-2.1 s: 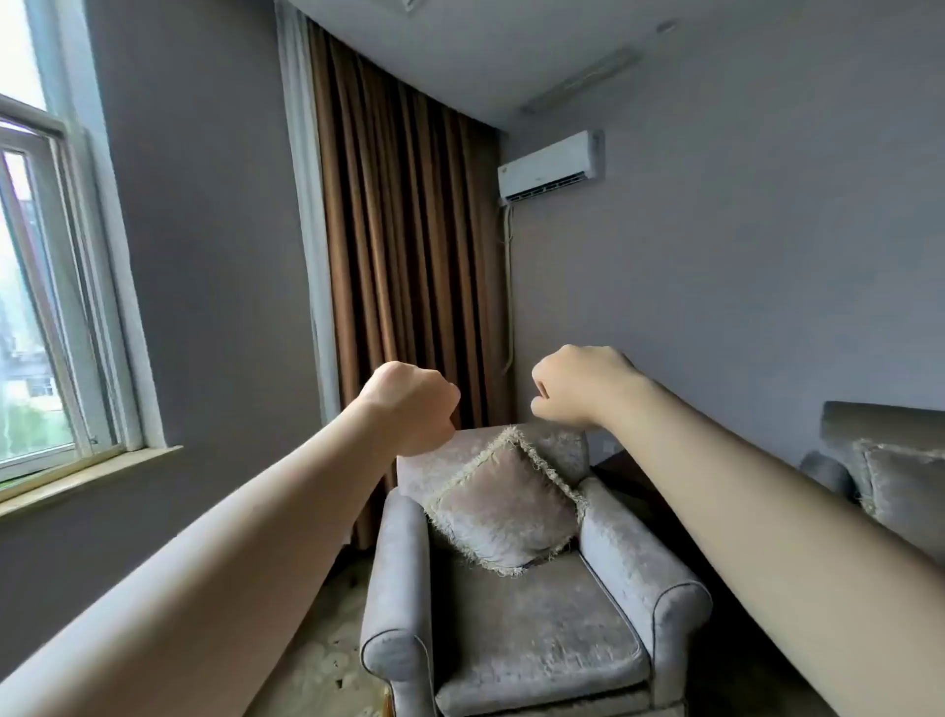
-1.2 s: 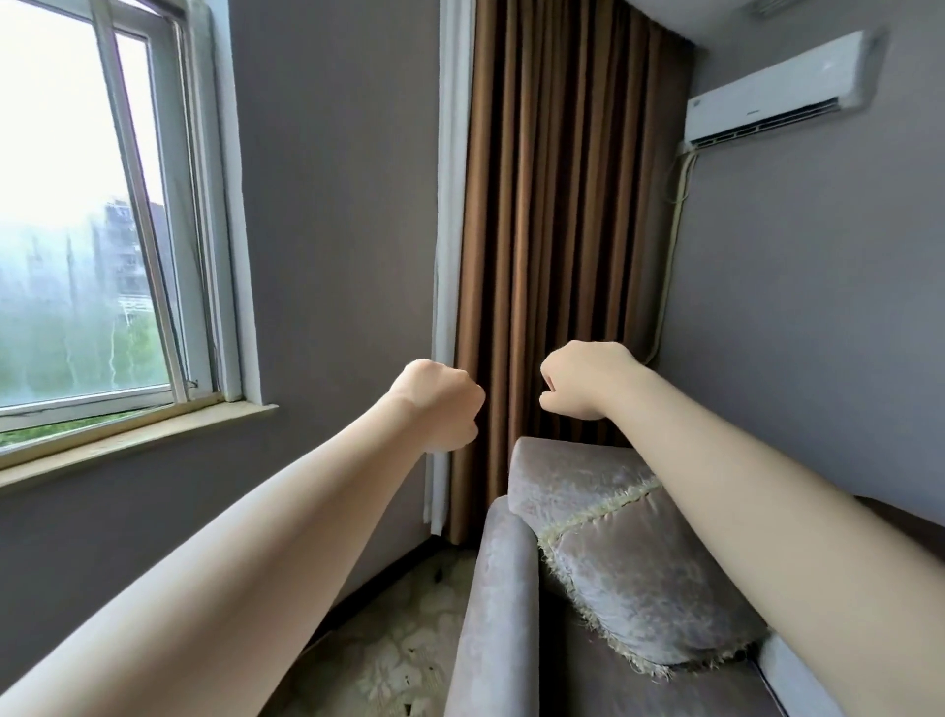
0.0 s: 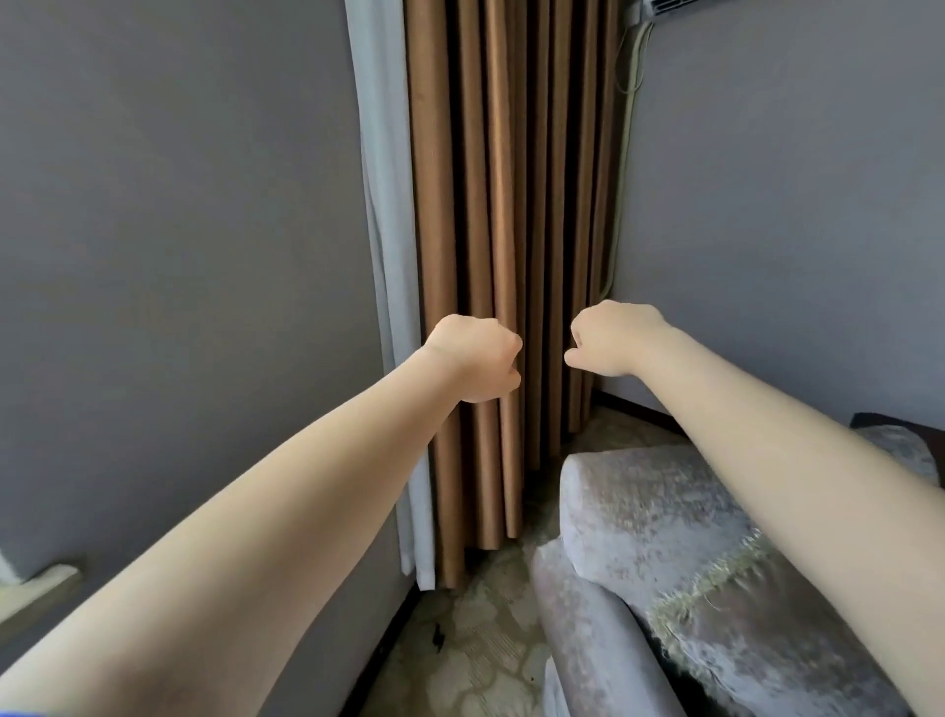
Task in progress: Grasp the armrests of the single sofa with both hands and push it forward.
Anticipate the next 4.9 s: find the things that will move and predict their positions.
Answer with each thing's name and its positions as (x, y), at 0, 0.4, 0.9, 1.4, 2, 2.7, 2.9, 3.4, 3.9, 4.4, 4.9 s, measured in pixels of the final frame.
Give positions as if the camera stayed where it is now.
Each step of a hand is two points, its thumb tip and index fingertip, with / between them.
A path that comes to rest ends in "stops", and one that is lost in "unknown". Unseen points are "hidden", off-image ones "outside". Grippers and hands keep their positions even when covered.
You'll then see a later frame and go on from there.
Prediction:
grey velvet armchair: (679, 591) (679, 591) (679, 591) (679, 591) outside outside outside outside outside outside outside
left hand: (504, 354)/(489, 361) (490, 311)/(478, 313) (540, 317)/(537, 318) (631, 357)/(625, 357) (733, 385)/(731, 385) (821, 453)/(812, 437) (836, 460)/(825, 434) (828, 468)/(811, 440) (835, 463)/(815, 438) (824, 464)/(802, 442) (827, 470)/(804, 446)
right hand: (573, 347)/(588, 352) (527, 312)/(538, 316) (563, 328)/(576, 331) (684, 398)/(700, 409) (747, 427)/(785, 444) (744, 439)/(797, 460) (743, 445)/(800, 463) (735, 450)/(793, 475) (739, 449)/(799, 474) (732, 453)/(786, 482) (732, 456)/(787, 486)

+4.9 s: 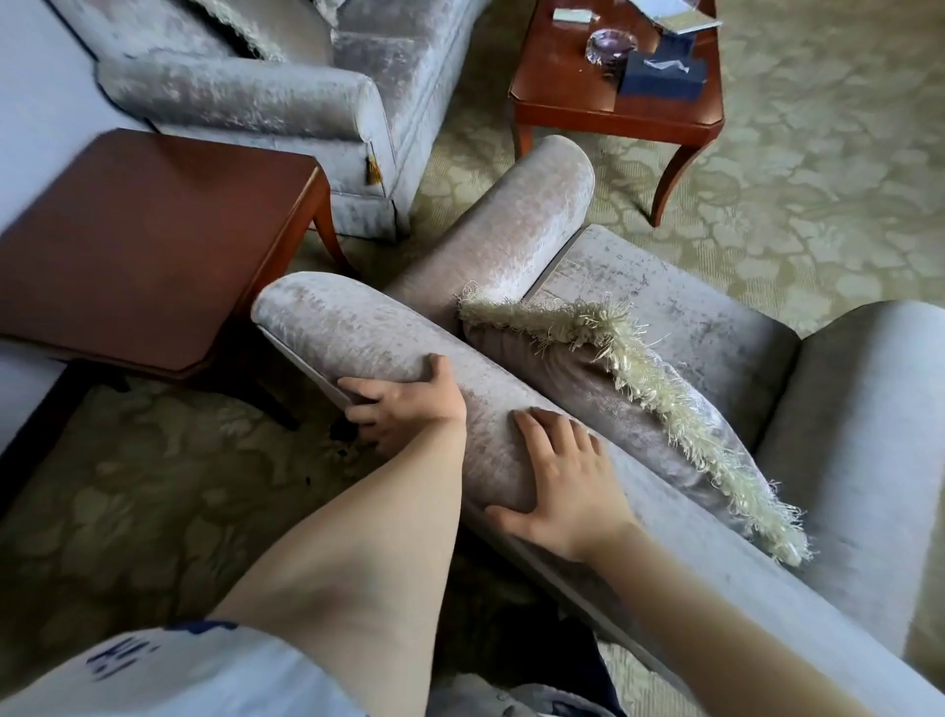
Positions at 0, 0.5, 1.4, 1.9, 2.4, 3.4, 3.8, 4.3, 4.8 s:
grey velvet armchair: (620, 407) (643, 396) (642, 399) (655, 400) (637, 415) (683, 405) (669, 380) (661, 384) (651, 369)
left hand: (432, 355)/(341, 383) (439, 355)/(351, 387) (435, 362)/(346, 390) (434, 370)/(351, 399) (436, 369)/(352, 395) (490, 378)/(406, 412) (481, 377)/(401, 413) stops
right hand: (484, 509)/(517, 413) (509, 510)/(533, 408) (504, 515)/(529, 414) (519, 526)/(537, 423) (514, 518)/(538, 421) (591, 527)/(593, 421) (591, 525)/(593, 426) (590, 525)/(595, 425) (588, 518)/(589, 419)

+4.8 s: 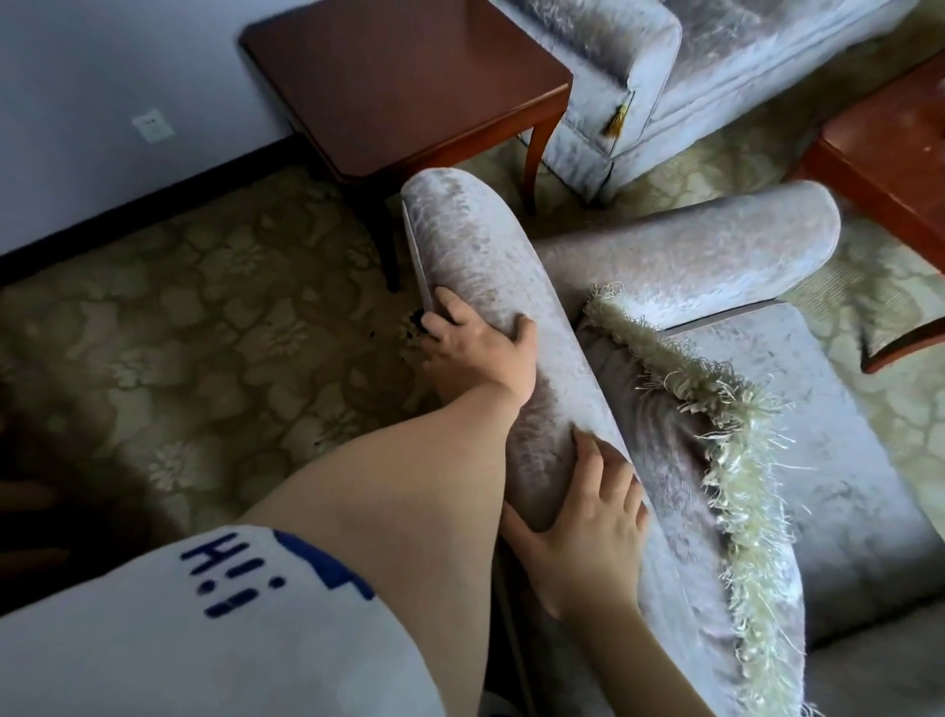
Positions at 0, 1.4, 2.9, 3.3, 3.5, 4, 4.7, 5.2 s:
grey velvet armchair: (687, 444) (801, 545) (769, 543) (810, 535) (819, 541) (792, 552) (823, 537) (832, 555)
left hand: (521, 313)/(435, 290) (581, 366)/(483, 344) (585, 381)/(485, 366) (586, 379)/(486, 361) (582, 377)/(481, 360) (583, 380)/(485, 362) (587, 372)/(487, 358) (600, 390)/(500, 373)
right hand: (493, 497)/(581, 431) (600, 590)/(668, 492) (590, 540)/(669, 488) (604, 548)/(665, 493) (606, 552)/(662, 497) (602, 542)/(664, 495) (616, 532)/(667, 490) (638, 553)/(685, 500)

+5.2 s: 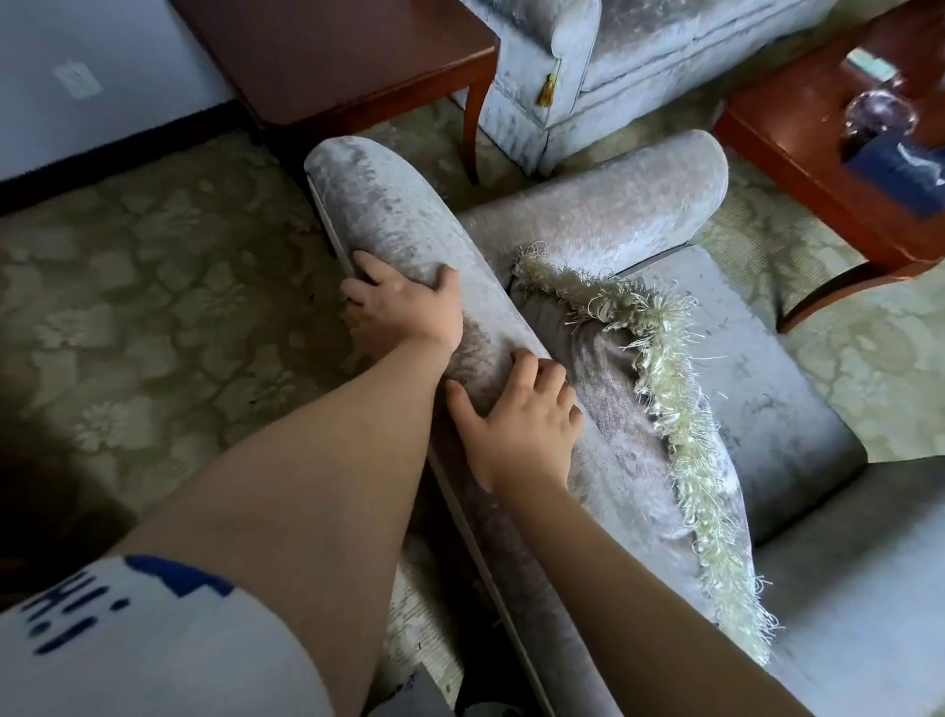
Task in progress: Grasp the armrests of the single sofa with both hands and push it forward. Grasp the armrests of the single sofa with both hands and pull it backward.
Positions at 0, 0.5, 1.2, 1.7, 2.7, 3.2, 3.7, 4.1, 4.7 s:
grey velvet armchair: (628, 392) (630, 400) (649, 416) (667, 420) (706, 433) (721, 449) (738, 467) (702, 492) (700, 472)
left hand: (443, 265)/(354, 253) (443, 267)/(351, 255) (464, 285)/(369, 275) (461, 282)/(364, 275) (484, 302)/(388, 298) (501, 332)/(403, 331) (558, 369)/(552, 320) (579, 412)/(578, 362) (588, 404)/(590, 360)
right hand: (448, 384)/(516, 360) (448, 386)/(514, 363) (477, 404)/(539, 377) (490, 405)/(546, 377) (526, 432)/(576, 398) (549, 470)/(595, 423) (568, 457)/(597, 426) (580, 450)/(607, 430) (594, 438)/(633, 440)

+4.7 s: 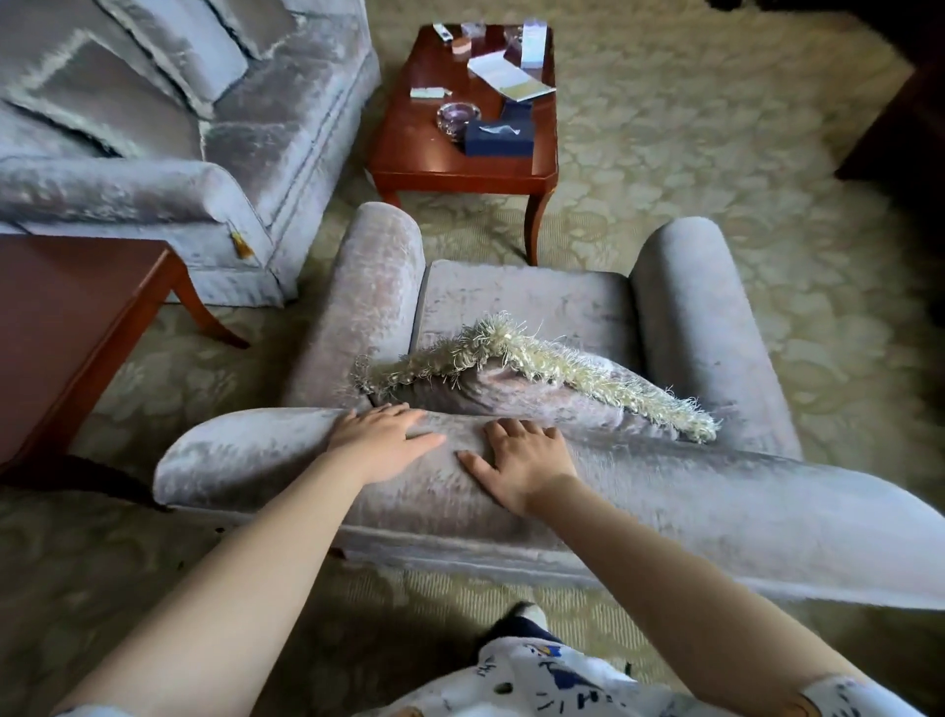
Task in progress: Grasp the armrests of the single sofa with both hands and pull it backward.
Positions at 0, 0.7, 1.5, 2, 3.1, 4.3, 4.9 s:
grey velvet armchair: (532, 407) (515, 378) (507, 400) (514, 400) (578, 385) (581, 387) (536, 387)
left hand: (443, 432)/(424, 403) (456, 416)/(442, 403) (520, 429)/(489, 406) (510, 436)/(488, 411) (710, 431)/(652, 425) (696, 420)/(640, 407) (396, 415)/(363, 399)
right hand: (458, 450)/(488, 424) (457, 413)/(477, 417) (586, 428)/(614, 424) (583, 430)/(615, 425) (706, 438)/(699, 447) (701, 423)/(706, 439) (407, 409)/(414, 394)

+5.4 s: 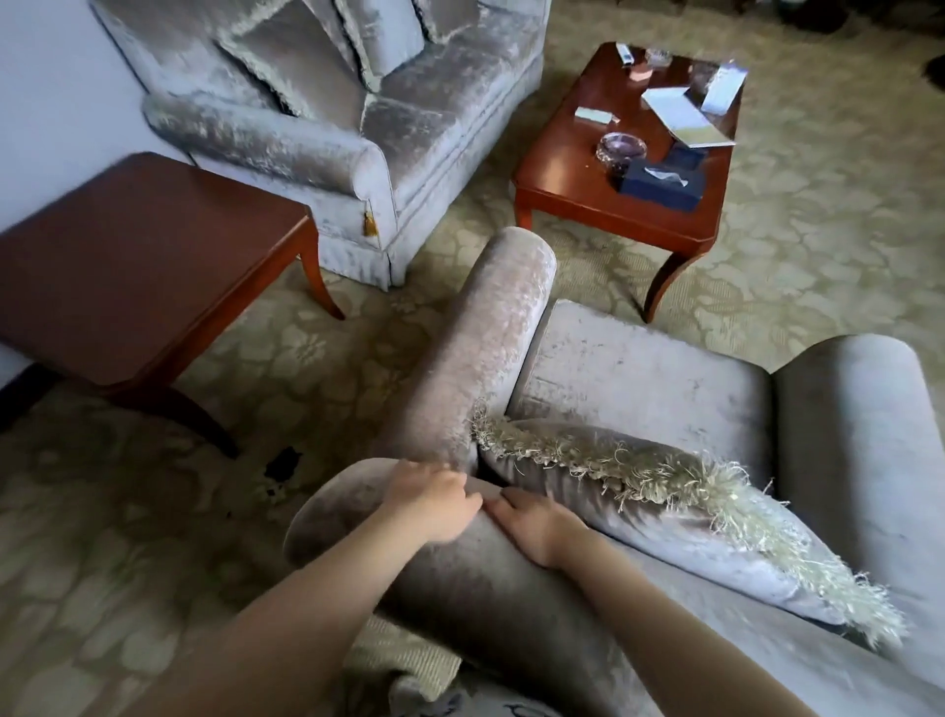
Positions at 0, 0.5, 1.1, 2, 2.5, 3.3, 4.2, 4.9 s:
grey velvet armchair: (635, 495) (635, 498) (664, 533) (765, 549) (743, 505) (778, 530) (784, 572) (653, 503)
left hand: (474, 487)/(455, 480) (468, 477)/(459, 471) (476, 482)/(458, 456) (933, 692)/(869, 652) (922, 645)/(886, 650) outside/(901, 636) (785, 625)/(705, 549) (494, 492)/(472, 474)
right hand: (491, 500)/(503, 507) (494, 481)/(503, 490) (569, 552)/(598, 536) outside/(940, 700) outside/(940, 672) outside (800, 635)/(787, 617) (497, 487)/(501, 482)

